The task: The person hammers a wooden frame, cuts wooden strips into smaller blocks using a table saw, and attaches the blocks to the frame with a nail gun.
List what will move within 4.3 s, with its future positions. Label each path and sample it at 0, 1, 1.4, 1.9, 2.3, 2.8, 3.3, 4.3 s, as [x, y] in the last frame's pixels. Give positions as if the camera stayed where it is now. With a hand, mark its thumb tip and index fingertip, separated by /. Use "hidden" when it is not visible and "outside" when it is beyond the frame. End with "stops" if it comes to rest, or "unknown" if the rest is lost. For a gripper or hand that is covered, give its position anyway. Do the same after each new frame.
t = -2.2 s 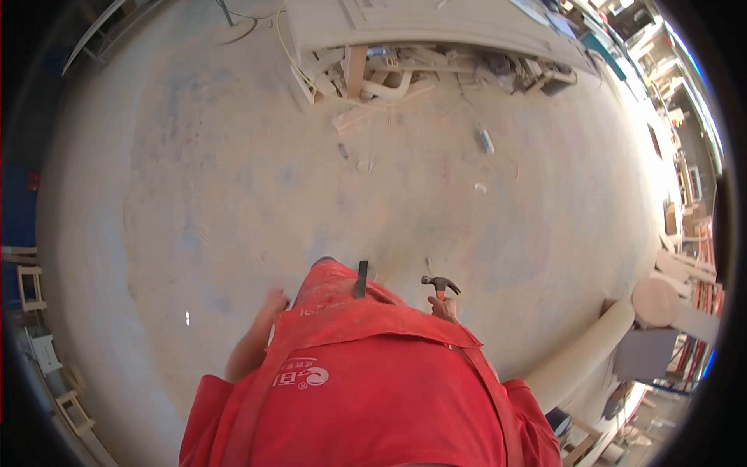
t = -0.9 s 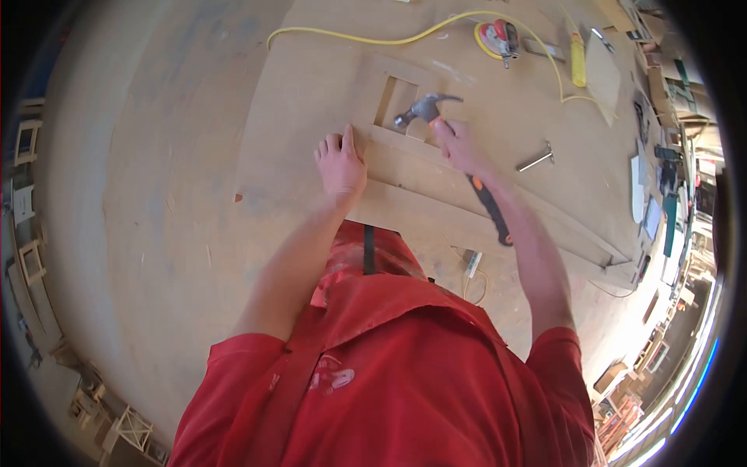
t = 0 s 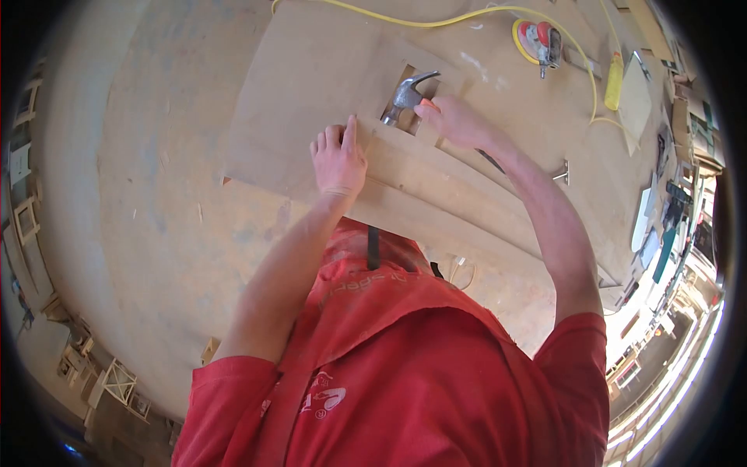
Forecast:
claw hammer with orange and black handle: [449, 121] [511, 166] stops
small flat wooden block: hidden [439, 106] [437, 102] [436, 102] [437, 101] [435, 102] [435, 102] [441, 238]
right hand: [418, 109]/[438, 123] [431, 126]/[452, 145] [426, 118]/[450, 133] [425, 118]/[448, 133] [426, 116]/[448, 137] [426, 120]/[446, 134] [426, 116]/[448, 142] [440, 245]/[425, 259]

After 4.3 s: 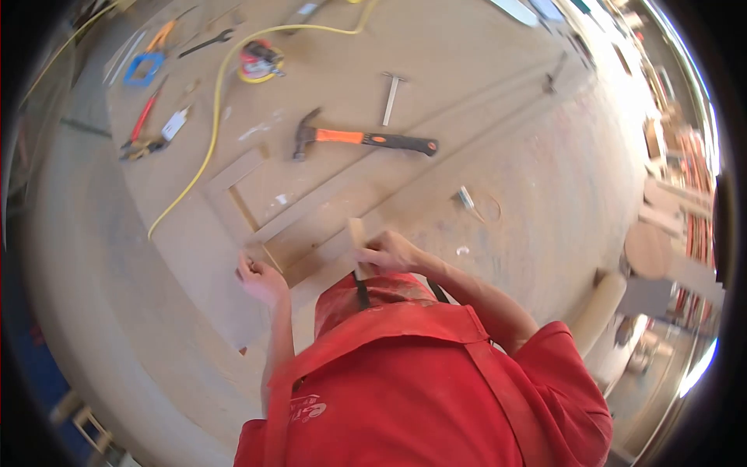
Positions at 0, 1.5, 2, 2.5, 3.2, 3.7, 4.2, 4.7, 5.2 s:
claw hammer with orange and black handle: [356, 138] [592, 177] [614, 139] [618, 108] [610, 72] [603, 74] [598, 66] [597, 64] [595, 58]
small flat wooden block: [360, 244] [585, 211] [606, 149] [604, 88] [582, 41] stops
left hand: [256, 261]/[243, 247] [591, 171]/[595, 171] [611, 135]/[612, 134] [616, 107]/[615, 103] [605, 68]/[605, 67] [568, 33]/[567, 31] stops
right hand: [355, 252]/[370, 267] [593, 209]/[587, 215] [613, 145]/[609, 152] [611, 86]/[610, 93] [613, 72]/[613, 77] [601, 73]/[602, 74] [596, 67]/[596, 68] [594, 64]/[593, 65] [592, 57]/[593, 58]

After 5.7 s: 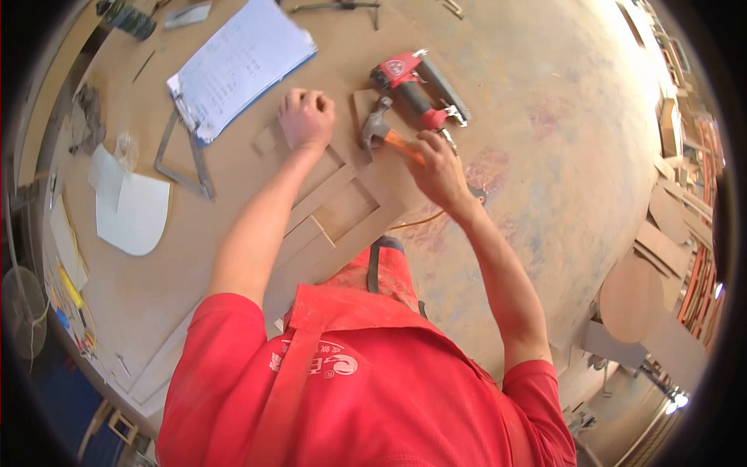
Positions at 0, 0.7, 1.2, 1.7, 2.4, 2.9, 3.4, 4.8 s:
claw hammer with orange and black handle: [416, 155] [477, 161] [477, 161] [477, 161] hidden hidden hidden hidden
small flat wooden block: [364, 111] [374, 97] [519, 73] [610, 161] [678, 121] hidden hidden [665, 55]
left hand: [321, 97]/[321, 95] [371, 87]/[348, 86] [482, 52]/[464, 44] [609, 146]/[605, 144] [547, 96]/[542, 96] [631, 75]/[627, 73] [622, 92]/[621, 93] [638, 37]/[636, 35]
right hand: [411, 160]/[412, 148] [486, 285]/[481, 287] [556, 239]/[550, 240] [616, 170]/[601, 172] [675, 120]/[670, 114] unknown

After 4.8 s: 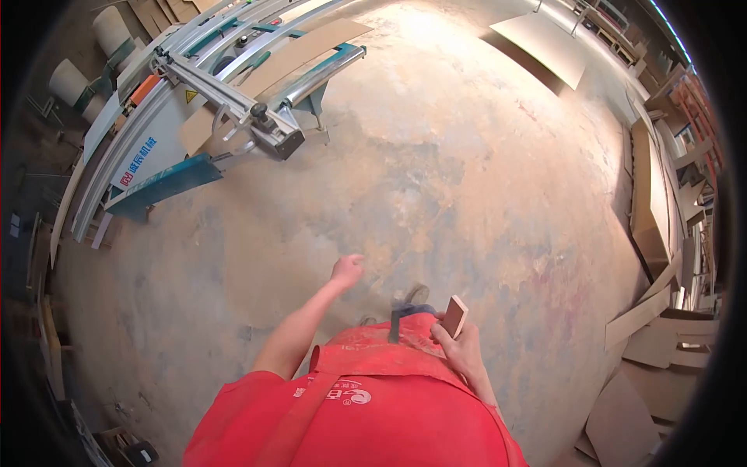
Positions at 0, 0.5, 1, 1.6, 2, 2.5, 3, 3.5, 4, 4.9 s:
small flat wooden block: [453, 319] [488, 111] [466, 46] outside outside outside outside outside [232, 5] hidden
teal rip fence with aluminium rail: hidden hidden hidden hidden hidden hidden [195, 19] [195, 19] [195, 19] [191, 35]
saw's sliding table with crosscut fence: [181, 72] [181, 72] [181, 72] [181, 72] outside outside [206, 23] stops
left hand: [358, 271]/[360, 260] [369, 250]/[367, 253] [410, 99]/[408, 101] [402, 15]/[400, 17] outside outside outside [267, 5]/[264, 6] [231, 11]/[229, 12] [180, 28]/[180, 31]
right hand: [435, 327]/[437, 317] [486, 123]/[484, 126] [468, 54]/[466, 59] outside/[431, 0] outside outside outside outside outside/[231, 2] [208, 19]/[210, 19]

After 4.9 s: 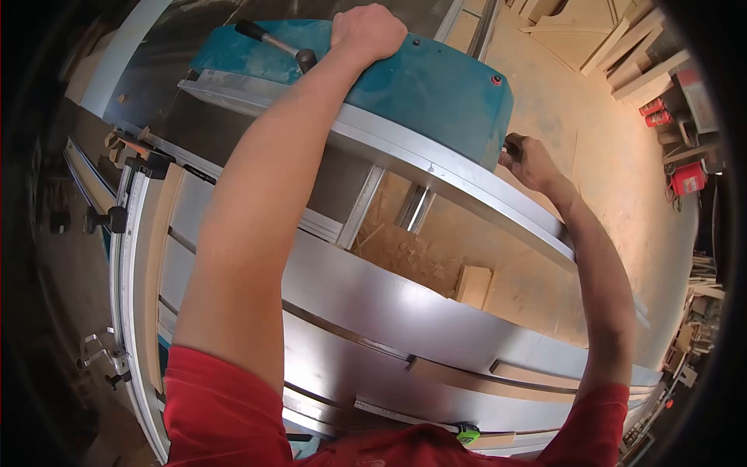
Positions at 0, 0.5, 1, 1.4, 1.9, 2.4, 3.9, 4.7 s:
long wooden strip: [156, 269] [156, 269] [156, 269] [156, 269] [156, 269] [156, 269] [170, 261] [179, 231]
teal rip fence with aluminium rail: [385, 105] [385, 108] [387, 111] [388, 110] [387, 112] [400, 111] [253, 142] [253, 142]
saw's sliding table with crosscut fence: [315, 356] [315, 356] [315, 356] [315, 356] [315, 356] [315, 356] [221, 336] [224, 325]
left hand: [388, 24]/[383, 26] [390, 22]/[376, 29] [391, 19]/[376, 29] [392, 21]/[376, 30] [392, 21]/[375, 31] [393, 21]/[379, 31] [149, 299]/[122, 273] [157, 239]/[117, 222]
right hand: [497, 150]/[507, 148] [513, 132]/[519, 143] [501, 20]/[505, 40] [488, 19]/[499, 32] [492, 21]/[508, 39] [515, 142]/[524, 145] [291, 362]/[291, 356] [287, 350]/[288, 347]

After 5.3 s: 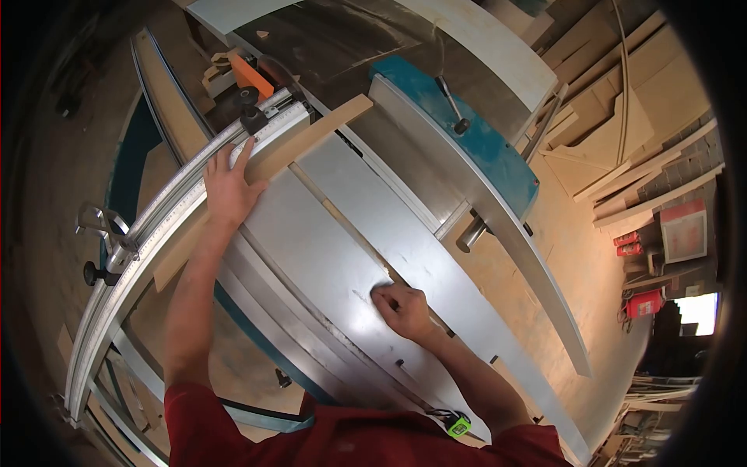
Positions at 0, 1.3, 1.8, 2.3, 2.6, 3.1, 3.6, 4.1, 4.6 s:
long wooden strip: [253, 174] [250, 170] [243, 173] [234, 180] [227, 202] [269, 167] [278, 165] [271, 165] [264, 166]
saw's sliding table with crosscut fence: [301, 263] [290, 263] [286, 259] [287, 270] [281, 272] [290, 265] [290, 263] [284, 261] [284, 256]
left hand: [262, 185]/[253, 137] [263, 169]/[254, 136] [259, 169]/[248, 136] [262, 172]/[250, 139] [250, 193]/[246, 169] [293, 164]/[289, 149] [278, 175]/[262, 142] [264, 180]/[258, 142] [260, 175]/[253, 139]
right hand: [377, 297]/[378, 295] [305, 250]/[303, 244] [303, 253]/[295, 242] [306, 260]/[299, 248] [313, 268]/[307, 257] [319, 268]/[315, 259] [319, 266]/[315, 258] [317, 262]/[314, 257] [313, 254]/[309, 249]

